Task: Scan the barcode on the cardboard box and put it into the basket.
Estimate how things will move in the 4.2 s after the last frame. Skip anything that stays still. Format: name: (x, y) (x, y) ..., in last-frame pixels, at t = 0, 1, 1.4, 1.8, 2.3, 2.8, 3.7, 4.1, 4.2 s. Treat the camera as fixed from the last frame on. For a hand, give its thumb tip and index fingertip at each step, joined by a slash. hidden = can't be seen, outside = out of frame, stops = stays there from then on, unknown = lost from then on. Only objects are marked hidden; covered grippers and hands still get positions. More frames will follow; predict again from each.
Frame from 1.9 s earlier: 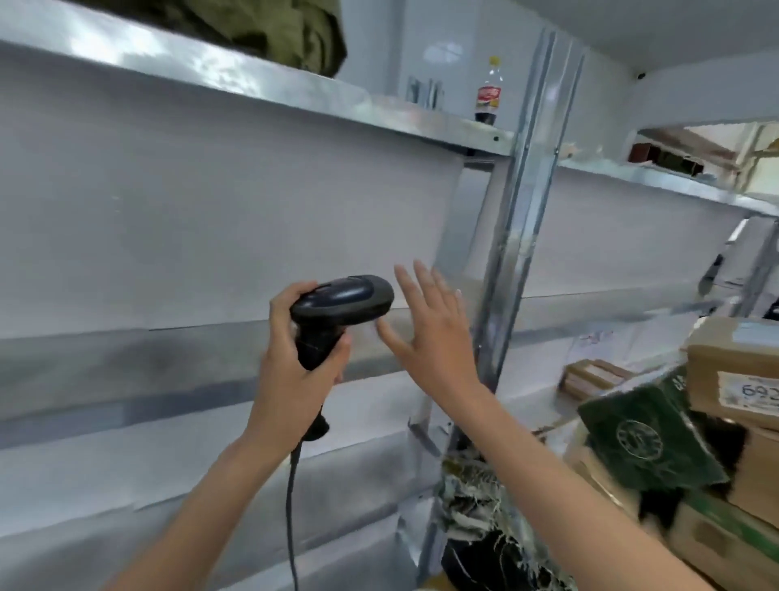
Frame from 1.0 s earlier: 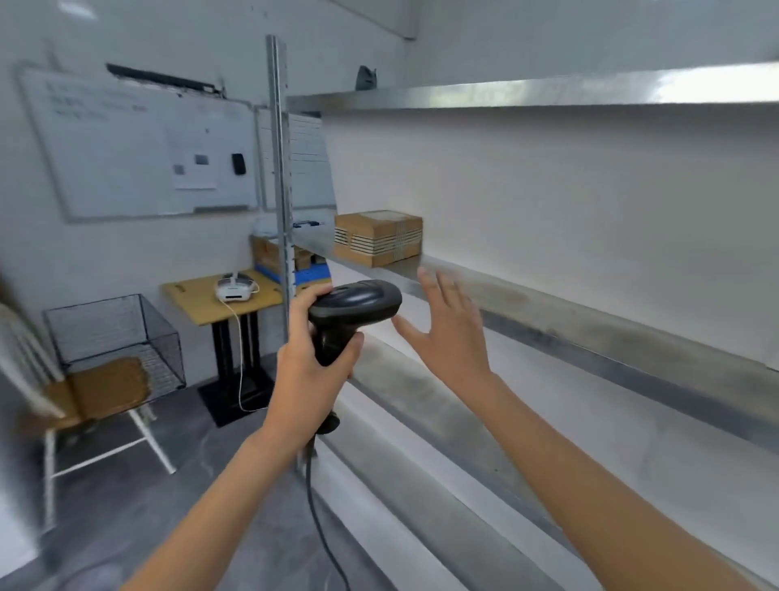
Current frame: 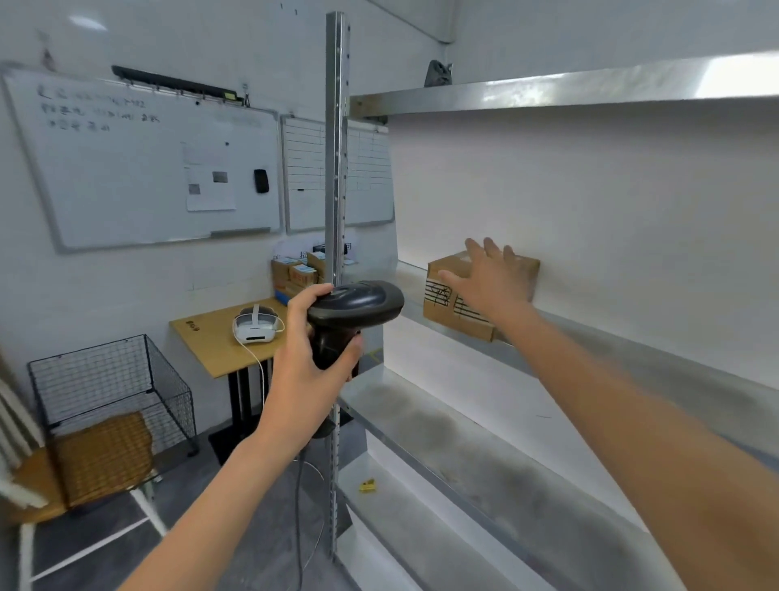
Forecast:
black barcode scanner: (338, 327) (398, 274) (369, 292) (365, 306) (371, 345) (363, 417) (374, 425) stops
cardboard box with striped tape: (480, 295) (497, 335) (470, 349) (458, 356) (467, 430) (486, 552) (497, 569) stops
left hand: (360, 340)/(335, 287) (412, 277)/(395, 253) (384, 301)/(366, 275) (378, 311)/(360, 287) (386, 356)/(368, 322) (378, 432)/(368, 389) (385, 444)/(383, 397) stops
right hand: (440, 272)/(469, 241) (458, 286)/(517, 265) (419, 315)/(454, 277) (392, 309)/(426, 273) (401, 373)/(444, 343) (419, 478)/(469, 463) (428, 489)/(482, 479) stops

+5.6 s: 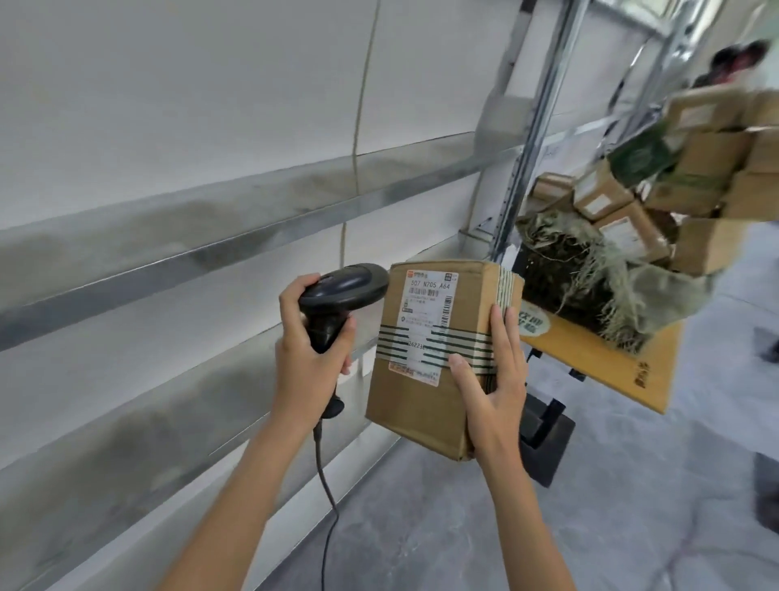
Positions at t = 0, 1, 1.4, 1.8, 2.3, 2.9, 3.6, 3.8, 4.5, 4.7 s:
black barcode scanner: (331, 313) (599, 161) (638, 82) (649, 35) outside outside outside outside outside (710, 11)
cardboard box with striped tape: (442, 356) (665, 227) (693, 148) (732, 76) outside outside outside outside (763, 28) (758, 39)
left hand: (352, 322)/(324, 277) (609, 168)/(602, 132) (647, 92)/(647, 51) (657, 46)/(652, 10) outside outside outside outside outside (729, 6)/outside
right hand: (455, 356)/(499, 304) (711, 202)/(759, 175) (736, 115)/outside outside outside outside (760, 27)/outside (754, 28)/outside (770, 21)/outside (754, 41)/outside

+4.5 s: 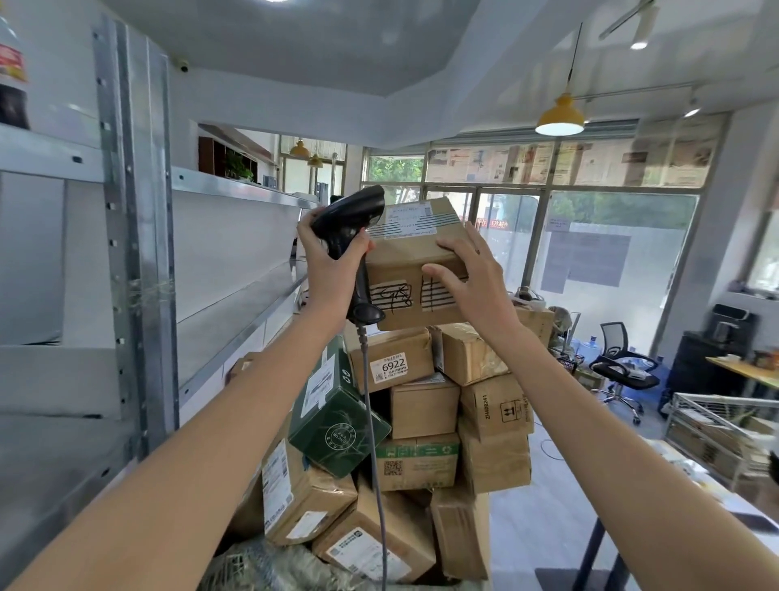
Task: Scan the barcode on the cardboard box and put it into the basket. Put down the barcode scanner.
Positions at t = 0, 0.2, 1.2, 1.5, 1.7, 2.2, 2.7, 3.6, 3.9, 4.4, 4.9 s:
black barcode scanner: (346, 232) (348, 244) (344, 256) (329, 257) (315, 258) (301, 282) (262, 326) outside hidden hidden hidden
cardboard box with striped tape: (414, 262) (412, 271) (412, 296) (415, 296) (415, 296) (415, 296) (415, 296) hidden hidden hidden hidden
left hand: (367, 235)/(330, 213) (371, 242)/(335, 223) (363, 259)/(331, 236) (349, 260)/(316, 234) (337, 260)/(303, 232) (324, 285)/(289, 250) (291, 319)/(242, 303) outside unknown
right hand: (427, 267)/(435, 240) (417, 286)/(430, 249) (413, 288)/(442, 244) (414, 275)/(448, 232) (406, 272)/(440, 223) (359, 285)/(384, 229) (317, 391)/(326, 321) outside unknown

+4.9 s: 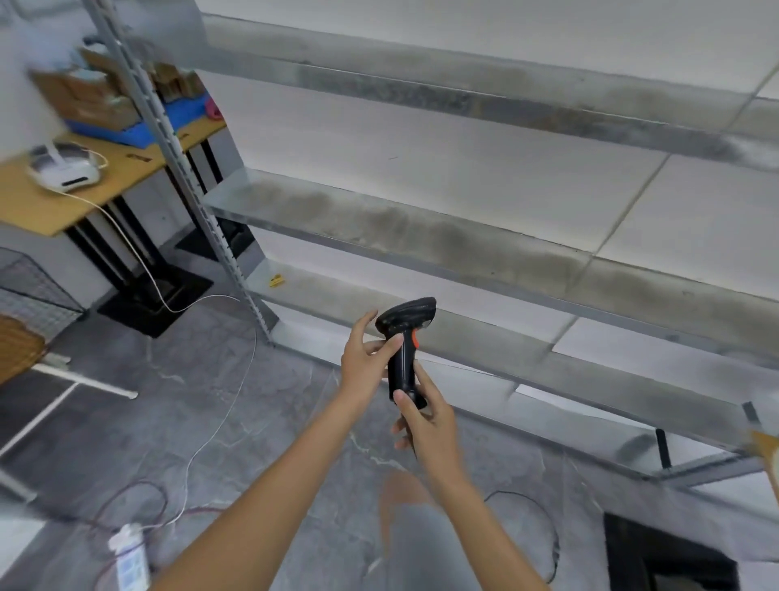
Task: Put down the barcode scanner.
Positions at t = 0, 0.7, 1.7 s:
black barcode scanner: (403, 339) (354, 294) (370, 295)
left hand: (400, 336)/(378, 312) (352, 301)/(342, 286) (363, 301)/(361, 290)
right hand: (395, 393)/(411, 357) (345, 321)/(358, 306) (358, 313)/(371, 303)

